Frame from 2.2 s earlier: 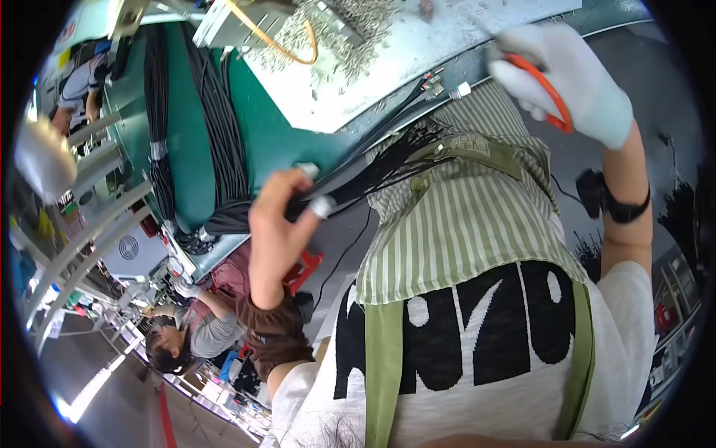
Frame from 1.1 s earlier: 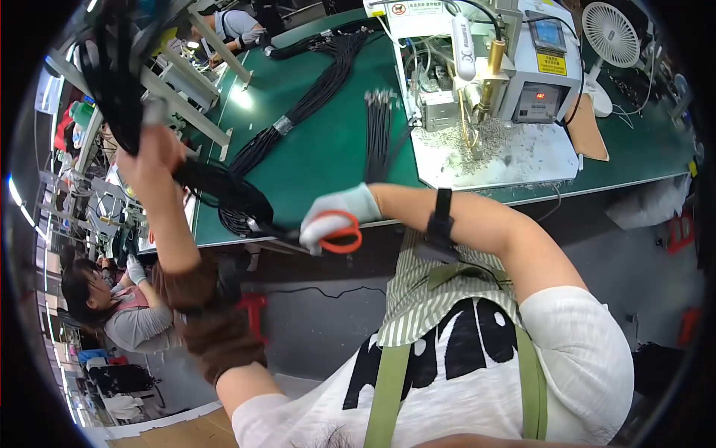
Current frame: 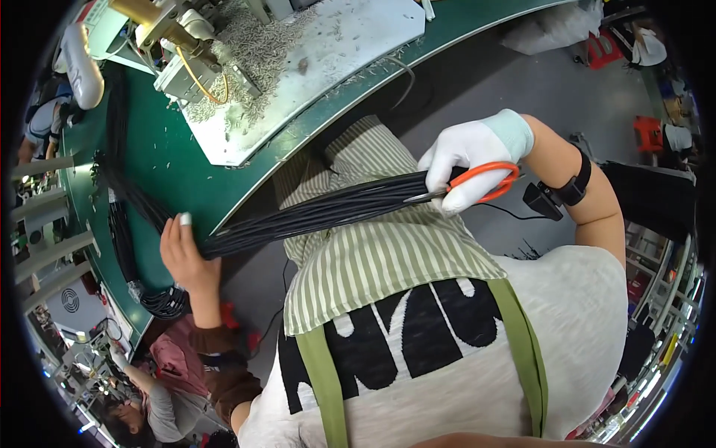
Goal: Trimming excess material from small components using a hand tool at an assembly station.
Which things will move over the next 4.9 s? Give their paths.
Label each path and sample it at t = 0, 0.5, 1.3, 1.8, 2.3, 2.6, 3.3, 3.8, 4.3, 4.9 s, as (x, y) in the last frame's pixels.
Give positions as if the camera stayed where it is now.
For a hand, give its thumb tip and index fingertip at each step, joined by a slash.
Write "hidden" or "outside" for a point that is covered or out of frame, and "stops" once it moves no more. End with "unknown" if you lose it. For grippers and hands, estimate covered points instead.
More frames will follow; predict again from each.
orange-handled scissors: (468, 183) (358, 150) (384, 122) (303, 211) (318, 192) (339, 201) (331, 206) (322, 211) (314, 217) (301, 124)
bundle of black cables with metal connectors: (263, 230) (176, 194) (167, 266) (166, 277) (173, 270) (181, 263) (172, 265) (170, 264) (173, 266) (153, 268)
left hand: (222, 232)/(189, 212) (312, 193)/(294, 124) (330, 249)/(340, 233) (274, 234)/(269, 225) (275, 228)/(267, 218) (292, 240)/(284, 223) (268, 201)/(250, 182) (268, 200)/(245, 181) (262, 200)/(246, 185) (204, 163)/(205, 163)
right hand: (456, 209)/(455, 203) (320, 158)/(330, 183) (349, 108)/(335, 62) (279, 214)/(273, 195) (282, 194)/(298, 214) (307, 213)/(329, 235) (333, 186)/(328, 173) (308, 196)/(312, 183) (298, 197)/(306, 190) (271, 132)/(285, 142)

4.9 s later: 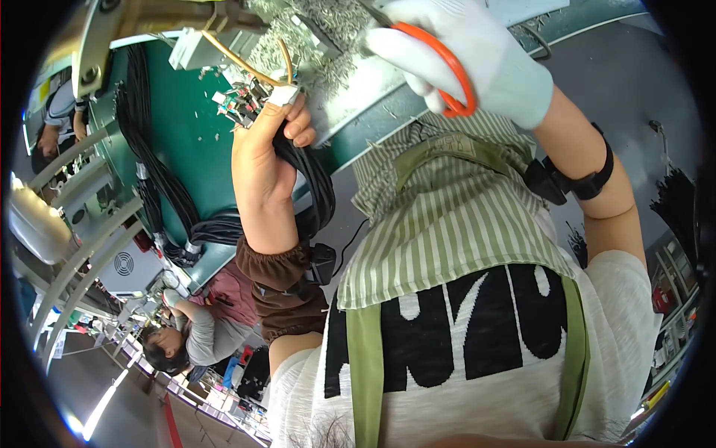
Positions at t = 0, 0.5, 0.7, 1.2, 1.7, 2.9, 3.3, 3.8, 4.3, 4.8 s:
orange-handled scissors: (431, 50) (362, 31) (356, 29) (347, 39) (349, 33) (443, 115) (470, 118) (427, 148) (432, 148) (413, 160)
bundle of black cables with metal connectors: (224, 227) (294, 182) (291, 176) (291, 176) (296, 175) (234, 238) (234, 236) (229, 239) stops
left hand: (284, 92)/(285, 91) (280, 66)/(279, 77) (281, 62)/(281, 79) (277, 68)/(279, 80) (286, 68)/(288, 77) (361, 168)/(359, 143) (367, 170)/(332, 120) (364, 177)/(339, 123) (367, 184)/(333, 138) (328, 161)/(332, 140)
right hand: (390, 57)/(405, 70) (305, 50)/(349, 47) (306, 24)/(341, 21) (306, 33)/(347, 49) (299, 38)/(352, 62) (410, 128)/(409, 104) (434, 117)/(437, 91) (390, 147)/(404, 126) (393, 145)/(404, 144) (386, 136)/(391, 115)

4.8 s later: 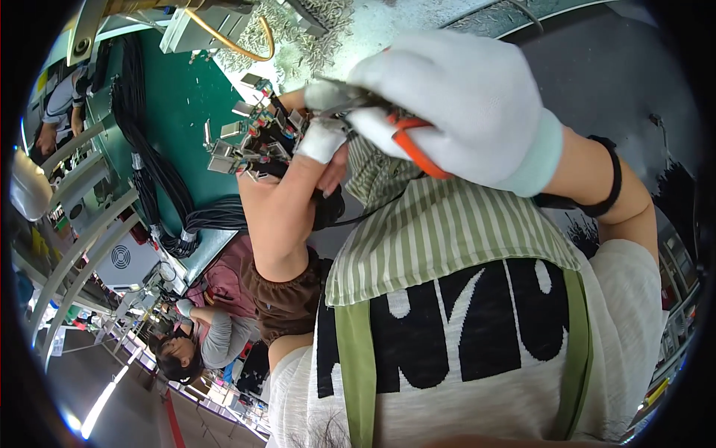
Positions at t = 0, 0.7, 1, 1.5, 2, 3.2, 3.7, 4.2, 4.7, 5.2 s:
orange-handled scissors: (405, 132) (422, 135) (414, 134) (440, 97) (351, 14) (351, 15) (372, 21) (408, 77) (445, 88) (465, 129)
bundle of black cables with metal connectors: (220, 214) (229, 213) (229, 215) (229, 217) (296, 163) (287, 158) (292, 161) (215, 212) (223, 209) (229, 202)
left hand: (321, 135)/(324, 115) (357, 119)/(329, 88) (348, 107)/(321, 88) (306, 96)/(304, 86) (271, 50)/(272, 49) (271, 52)/(271, 41) (258, 63)/(269, 64) (325, 122)/(303, 94) (359, 133)/(362, 99) (387, 180)/(401, 163)
right hand: (377, 110)/(381, 88) (393, 122)/(408, 113) (397, 106)/(416, 99) (382, 100)/(397, 92) (316, 22)/(336, 26) (301, 39)/(335, 39) (299, 18)/(327, 15) (353, 91)/(379, 112) (388, 78)/(427, 120) (406, 146)/(429, 171)

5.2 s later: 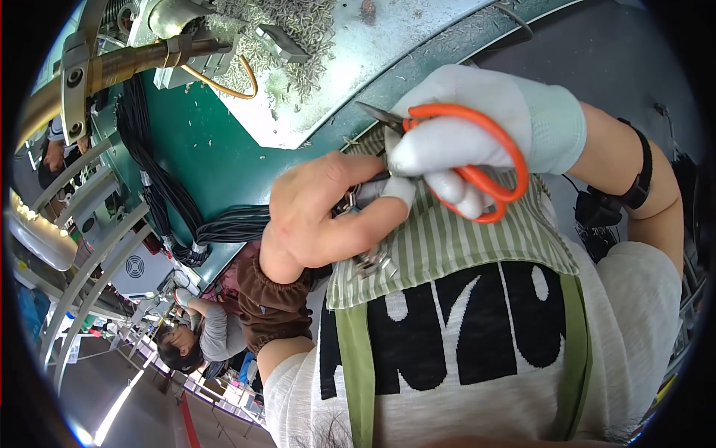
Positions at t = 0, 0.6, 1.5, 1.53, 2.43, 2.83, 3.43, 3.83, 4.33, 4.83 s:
orange-handled scissors: (453, 143) (414, 152) (425, 82) (415, 66) (326, 31) (325, 31) (430, 83) (403, 98) (389, 122) (379, 120)
bundle of black cables with metal connectors: (235, 224) (232, 228) (229, 231) (227, 231) (290, 175) (290, 175) (223, 235) (228, 233) (233, 234) (234, 235)
left hand: (383, 194)/(393, 179) (338, 127)/(319, 108) (298, 101)/(291, 97) (286, 98)/(281, 93) (270, 65)/(264, 66) (265, 65)/(262, 64) (249, 145)/(268, 120) (296, 139)/(311, 105) (311, 133)/(321, 113) (312, 133)/(323, 113)
right hand: (396, 165)/(420, 186) (408, 126)/(411, 108) (381, 91)/(399, 83) (378, 75)/(397, 69) (285, 41)/(309, 49) (282, 49)/(316, 55) (373, 77)/(381, 65) (351, 118)/(356, 117) (341, 129)/(364, 133) (341, 126)/(365, 148)

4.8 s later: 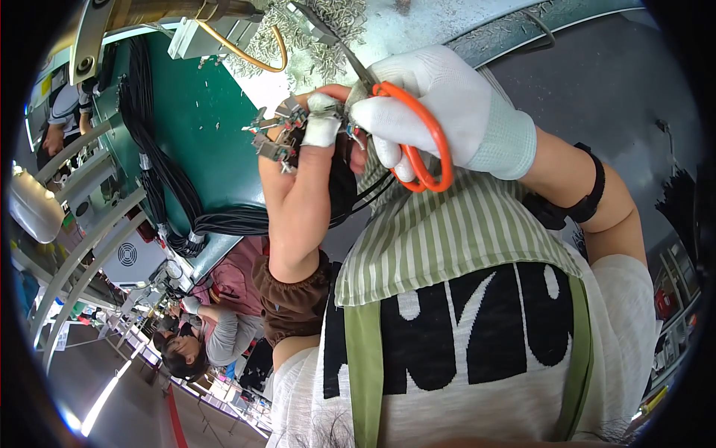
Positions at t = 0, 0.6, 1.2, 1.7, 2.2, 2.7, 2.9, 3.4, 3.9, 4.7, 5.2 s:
orange-handled scissors: (397, 110) (470, 144) (418, 144) (420, 153) (420, 134) (354, 16) (355, 14) (345, 18) (360, 15) (448, 126) (391, 139)
bundle of black cables with metal connectors: (235, 221) (236, 217) (229, 214) (237, 216) (236, 217) (303, 164) (302, 159) (301, 163) (304, 164) (228, 214) (223, 212)
left hand: (326, 118)/(338, 100) (379, 186)/(383, 156) (341, 112)/(328, 91) (356, 129)/(334, 106) (335, 114)/(330, 110) (282, 44)/(276, 65) (289, 45)/(278, 69) (286, 54)/(276, 64) (268, 53)/(272, 59) (375, 181)/(373, 149) (321, 136)/(314, 118)
right hand: (359, 113)/(380, 138) (411, 144)/(449, 177) (405, 106)/(406, 79) (392, 140)/(405, 133) (391, 128)/(411, 115) (318, 16)/(344, 24) (306, 21)/(339, 34) (296, 29)/(341, 47) (302, 34)/(348, 38) (396, 149)/(422, 150) (376, 126)/(368, 92)

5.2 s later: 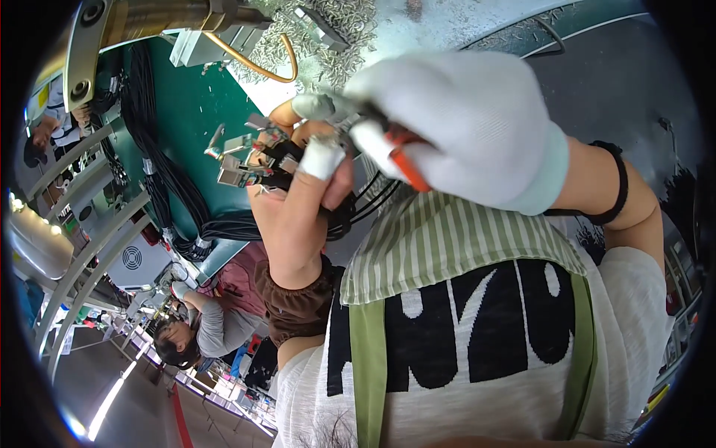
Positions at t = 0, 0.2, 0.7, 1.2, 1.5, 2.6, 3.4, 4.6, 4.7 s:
orange-handled scissors: (401, 151) (415, 159) (423, 152) (425, 155) (430, 159) (377, 29) (352, 34) (418, 126) (421, 144)
bundle of black cables with metal connectors: (233, 226) (237, 227) (245, 228) (247, 229) (251, 230) (310, 174) (307, 184) (240, 232) (235, 234)
left hand: (329, 148)/(322, 129) (337, 132)/(324, 113) (349, 131)/(326, 107) (353, 139)/(327, 109) (361, 139)/(348, 114) (283, 56)/(281, 61) (284, 69)/(282, 71) (343, 156)/(338, 124) (361, 173)/(349, 139)
right hand: (385, 137)/(378, 104) (404, 114)/(407, 95) (397, 144)/(411, 135) (404, 139)/(415, 129) (408, 146)/(417, 138) (345, 26)/(373, 18) (302, 43)/(348, 60) (380, 136)/(388, 113) (381, 129)/(387, 105)

